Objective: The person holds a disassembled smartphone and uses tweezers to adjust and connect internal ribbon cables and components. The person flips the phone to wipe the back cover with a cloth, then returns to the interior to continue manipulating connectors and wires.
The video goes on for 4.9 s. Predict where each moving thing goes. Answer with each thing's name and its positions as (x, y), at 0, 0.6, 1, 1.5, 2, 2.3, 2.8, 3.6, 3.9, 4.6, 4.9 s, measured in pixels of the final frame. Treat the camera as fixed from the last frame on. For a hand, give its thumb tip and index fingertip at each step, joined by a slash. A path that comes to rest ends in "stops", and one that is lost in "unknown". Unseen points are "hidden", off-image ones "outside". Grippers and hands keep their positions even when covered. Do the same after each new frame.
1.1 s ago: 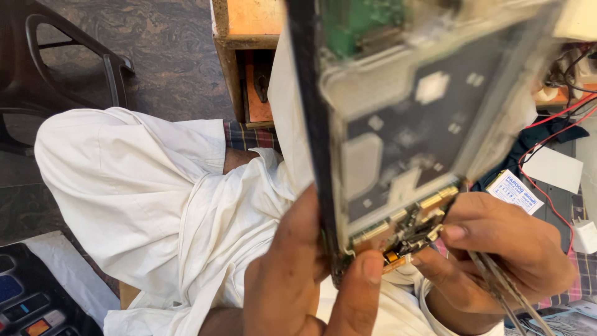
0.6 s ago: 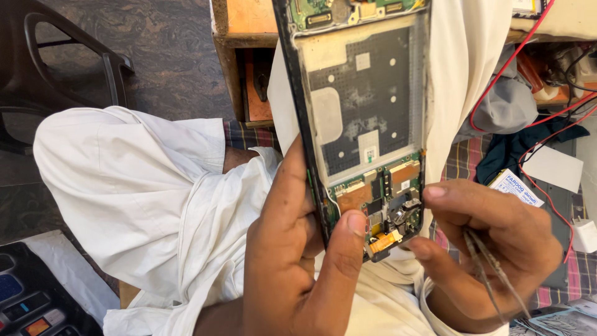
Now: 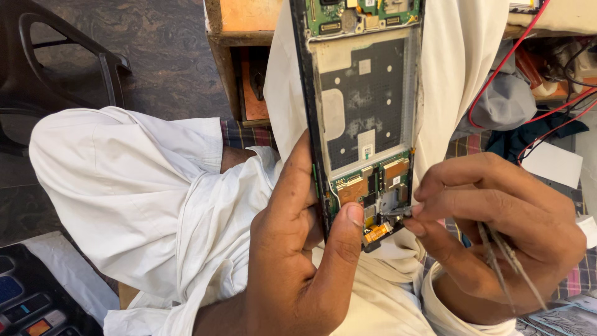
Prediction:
disassembled smartphone: (362, 105) (372, 107) (399, 121) (388, 119) (402, 121) (382, 119) (379, 120) (378, 108) (397, 117) (403, 121) (368, 99)
metal tweezers: (508, 263) (518, 287) (530, 272) (533, 276) (534, 282) (529, 285) (520, 281) (475, 288) (479, 294) (482, 297) (480, 285)
small camera module with flex cable: (399, 213) (404, 222) (421, 226) (420, 229) (415, 233) (412, 231) (411, 231) (393, 229) (400, 236) (398, 235) (389, 225)
left hand: (351, 209)/(325, 117) (349, 222)/(321, 127) (366, 238)/(332, 150) (359, 240)/(322, 142) (363, 241)/(328, 146) (361, 229)/(331, 132) (358, 225)/(335, 131) (367, 233)/(327, 130) (371, 242)/(331, 133) (372, 241)/(331, 130) (364, 240)/(317, 120)
right hand: (411, 220)/(427, 201) (422, 228)/(434, 215) (433, 222)/(449, 209) (433, 223)/(449, 201) (427, 225)/(447, 210) (424, 230)/(443, 206) (422, 230)/(444, 206) (397, 253)/(428, 209) (400, 255)/(429, 224) (402, 249)/(419, 215) (390, 256)/(422, 202)

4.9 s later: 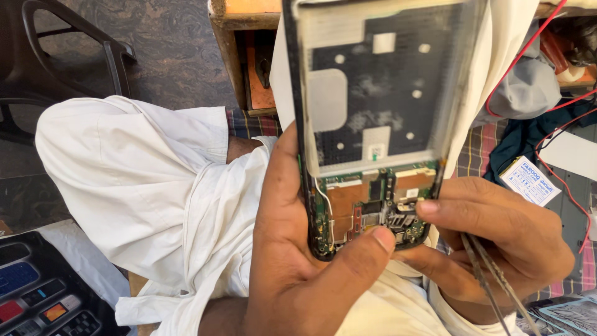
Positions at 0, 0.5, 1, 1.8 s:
disassembled smartphone: (381, 86) (349, 87) (342, 85) (312, 110)
metal tweezers: (494, 280) (491, 267) (487, 267) (505, 241)
small camera module with flex cable: (401, 217) (399, 200) (395, 194) (414, 185)
left hand: (375, 233)/(326, 108) (361, 219)/(317, 102) (352, 204)/(316, 99) (379, 225)/(267, 135)
right hand: (400, 249)/(435, 194) (398, 243)/(436, 178) (395, 240)/(428, 178) (430, 239)/(466, 134)

